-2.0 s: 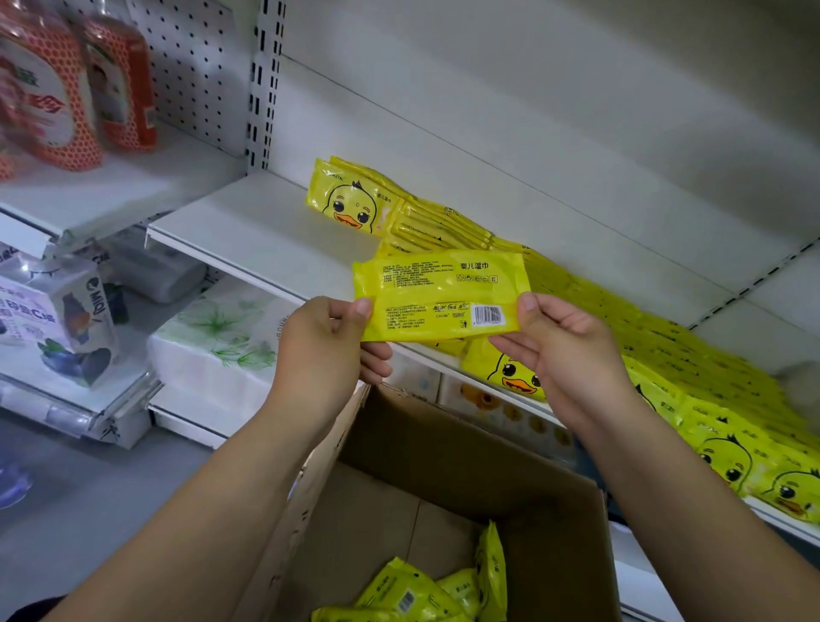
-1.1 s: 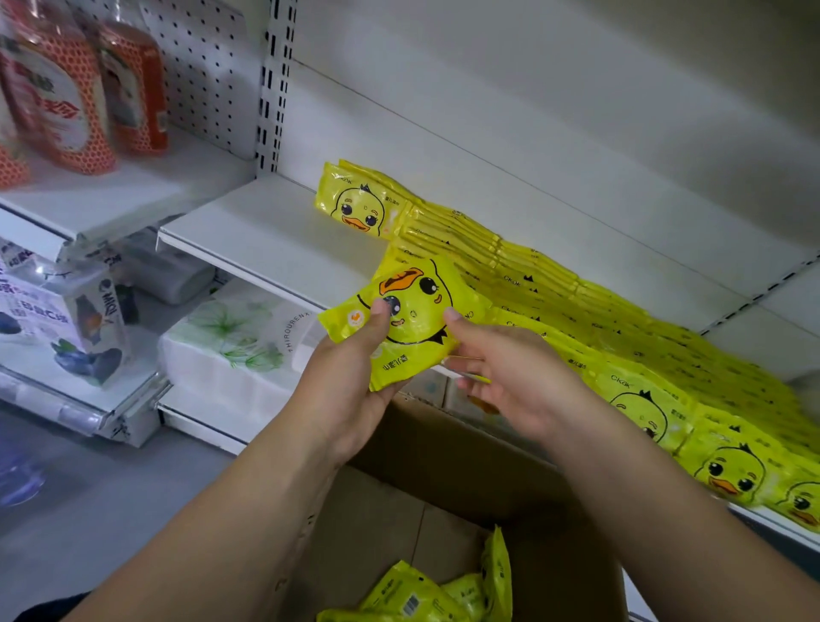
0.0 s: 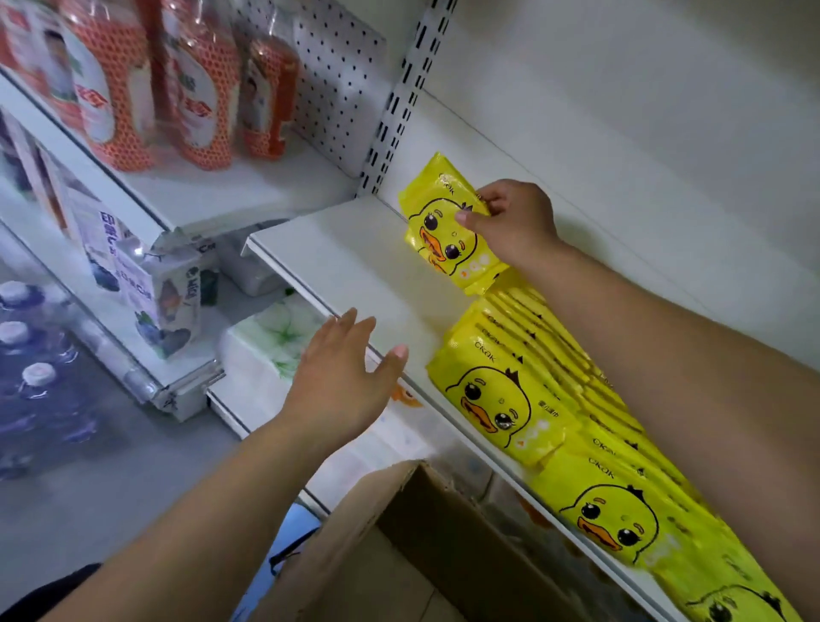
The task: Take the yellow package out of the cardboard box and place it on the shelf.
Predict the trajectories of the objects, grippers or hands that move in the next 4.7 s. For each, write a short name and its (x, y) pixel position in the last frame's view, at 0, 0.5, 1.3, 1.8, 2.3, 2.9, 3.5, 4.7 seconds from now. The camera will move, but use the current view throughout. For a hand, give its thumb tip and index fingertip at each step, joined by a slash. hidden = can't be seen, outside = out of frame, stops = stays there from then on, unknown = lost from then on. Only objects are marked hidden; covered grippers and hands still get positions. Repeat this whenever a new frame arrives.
yellow duck wipes pack: (451, 228) (442, 253) stops
left hand: (401, 339)/(374, 309) (412, 361)/(377, 326) (427, 440)/(385, 402) (384, 575)/(338, 552) (379, 563)/(345, 534) (374, 567)/(328, 545) outside outside
right hand: (454, 217)/(469, 204) (449, 248)/(462, 230) (488, 447)/(494, 414) outside outside outside outside outside

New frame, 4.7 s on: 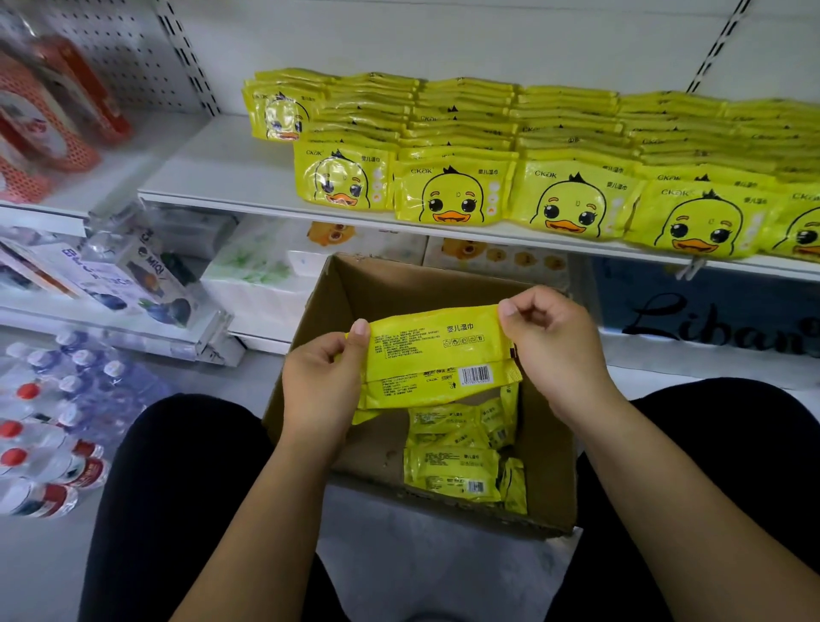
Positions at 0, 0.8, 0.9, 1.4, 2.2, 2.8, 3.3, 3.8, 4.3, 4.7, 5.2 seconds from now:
yellow duck wipes pack: (436, 355) (425, 319) (435, 319) (421, 320) (322, 262) (194, 188) (209, 142) (261, 117) (243, 118) stops
yellow duck wipes pack: (416, 391) (397, 389) (407, 395) (393, 381) (239, 276) (136, 244) (119, 193) (132, 171) (172, 158) (228, 188) (264, 218)
left hand: (364, 313)/(370, 357) (354, 330)/(379, 351) (370, 346)/(388, 361) (355, 333)/(370, 349) (228, 227)/(239, 250) (109, 176)/(158, 207) (136, 174)/(120, 176) (138, 172)/(127, 169) (170, 167)/(167, 163) (197, 186)/(202, 182) (220, 196)/(225, 209)
right hand: (499, 304)/(498, 317) (470, 314)/(464, 316) (473, 309)/(467, 312) (487, 307)/(496, 290) (324, 198)/(326, 196) (231, 138)/(226, 135) (212, 132)/(224, 119) (256, 111)/(266, 96) (227, 85)/(243, 91) (256, 141)/(266, 157) (333, 160)/(327, 175)

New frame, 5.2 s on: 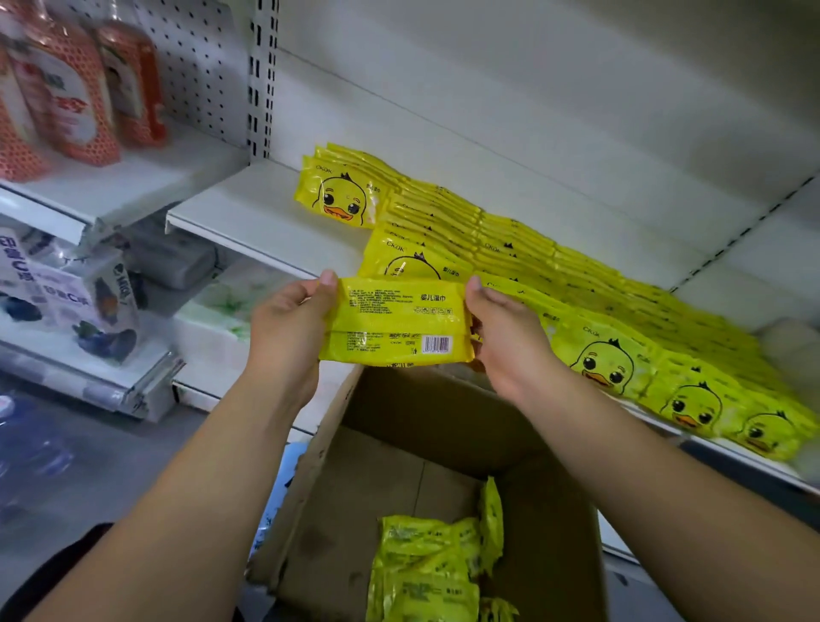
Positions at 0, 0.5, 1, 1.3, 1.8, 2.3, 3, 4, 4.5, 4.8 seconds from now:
yellow duck wipes pack: (396, 321) (386, 293) (421, 307) (425, 304) (420, 324) (397, 326) (331, 187) (336, 197) stops
left hand: (333, 275)/(339, 292) (311, 257)/(324, 267) (366, 305)/(366, 328) (363, 291)/(358, 300) (375, 304)/(365, 320) (362, 275)/(346, 301) (299, 279)/(282, 271) (337, 276)/(318, 271) (388, 410)/(351, 401) (384, 418)/(345, 416)
right hand: (466, 281)/(449, 289) (450, 302)/(437, 308) (484, 301)/(470, 309) (487, 300)/(490, 292) (476, 251)/(484, 276) (400, 323)/(404, 302) (330, 177)/(354, 187) (367, 206)/(378, 187) (440, 443)/(441, 431) (428, 518)/(433, 508)

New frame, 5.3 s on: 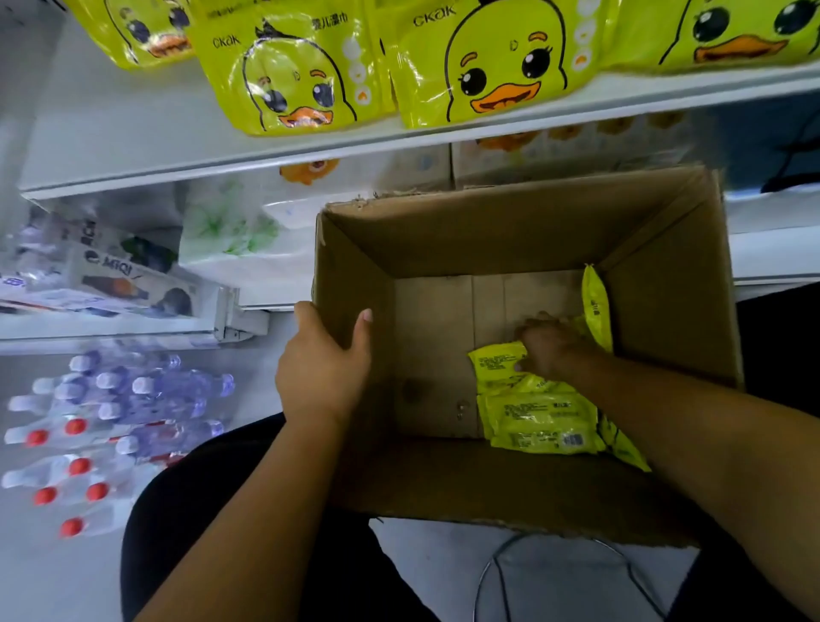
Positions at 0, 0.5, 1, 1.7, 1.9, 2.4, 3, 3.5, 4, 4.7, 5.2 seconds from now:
yellow duck wipes pack: (515, 369) (515, 413) (513, 413) (601, 512) (584, 542) (701, 602) (686, 524) (674, 497) (551, 418) (391, 356) (156, 256)
yellow duck wipes pack: (542, 421) (542, 421) (526, 442) outside outside outside outside (570, 556) (517, 539) (365, 538) (145, 348)
left hand: (364, 308)/(327, 319) (364, 312)/(327, 322) (361, 310)/(327, 320) (511, 450)/(540, 390) (513, 468)/(520, 416) (542, 527)/(559, 464) (504, 471)/(531, 436) (471, 447)/(498, 449) (389, 429)/(413, 383) (258, 380)/(318, 404) (90, 290)/(162, 304)
right hand: (512, 366)/(518, 335) (513, 398)/(530, 385) (510, 405)/(525, 386) (631, 464)/(580, 408) (627, 478)/(577, 428) (748, 472)/(670, 383) (746, 346)/(685, 353) (756, 300)/(733, 324) (622, 381)/(606, 347) (528, 292)/(534, 237) (204, 226)/(197, 209)

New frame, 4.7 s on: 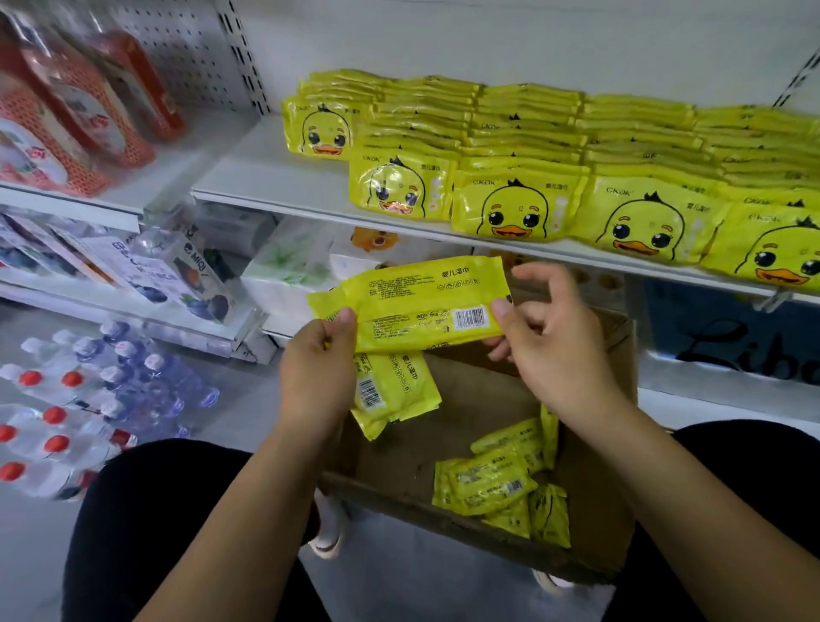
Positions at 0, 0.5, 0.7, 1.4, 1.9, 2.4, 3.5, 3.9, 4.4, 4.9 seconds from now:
yellow duck wipes pack: (423, 304) (316, 236) (319, 220) (275, 186) (304, 122) (309, 140) stops
yellow duck wipes pack: (384, 378) (285, 286) (258, 254) (230, 198) (211, 202) (227, 196) (468, 296) (479, 270) (478, 259) (459, 272)
left hand: (349, 296)/(357, 342) (240, 244)/(269, 271) (214, 219)/(261, 240) (219, 169)/(233, 181) (203, 195)/(196, 194) (217, 188)/(208, 186) (408, 274)/(425, 280) (419, 248)/(438, 246) (420, 257)/(432, 276) (393, 262)/(396, 285)
right hand: (498, 300)/(506, 276) (346, 224)/(348, 215) (326, 154)/(330, 163) (270, 169)/(276, 150) (302, 120)/(318, 111) (305, 122)/(321, 93) (539, 271)/(522, 277) (542, 259)/(521, 266) (534, 266)/(522, 279) (523, 265)/(515, 268)

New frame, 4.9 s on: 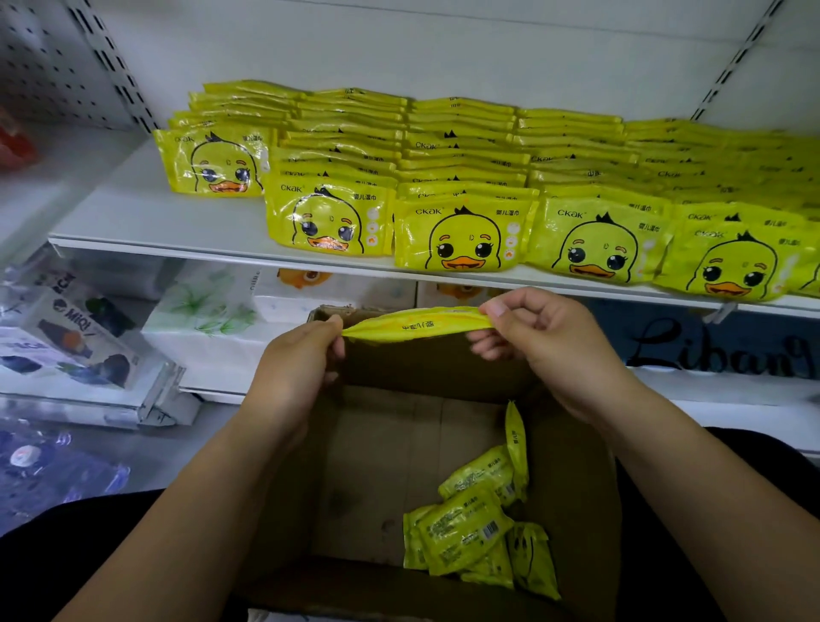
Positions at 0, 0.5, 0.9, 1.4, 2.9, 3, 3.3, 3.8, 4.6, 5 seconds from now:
yellow duck wipes pack: (416, 324) (410, 332) (336, 317) (224, 220) (207, 176) stops
bunch of yellow wipes packs: (461, 530) (461, 530) (461, 530) (461, 530) (461, 530) (461, 530) (459, 530) (446, 541) (462, 496) (510, 571)
left hand: (334, 317)/(342, 351) (347, 340)/(321, 326) (276, 307)/(238, 283) (169, 246)/(165, 248) (322, 362)/(295, 368) (327, 373)/(303, 382) (325, 368)/(301, 377) (322, 368)/(296, 378) (400, 406)/(371, 385) (454, 507)/(453, 475)
right hand: (491, 312)/(480, 314) (455, 249)/(471, 283) (356, 295)/(360, 265) (220, 213)/(231, 182) (410, 399)/(418, 392) (441, 442)/(450, 439) (457, 529)/(452, 482) (438, 545)/(438, 492) (465, 490)/(464, 464) (546, 543)/(517, 505)

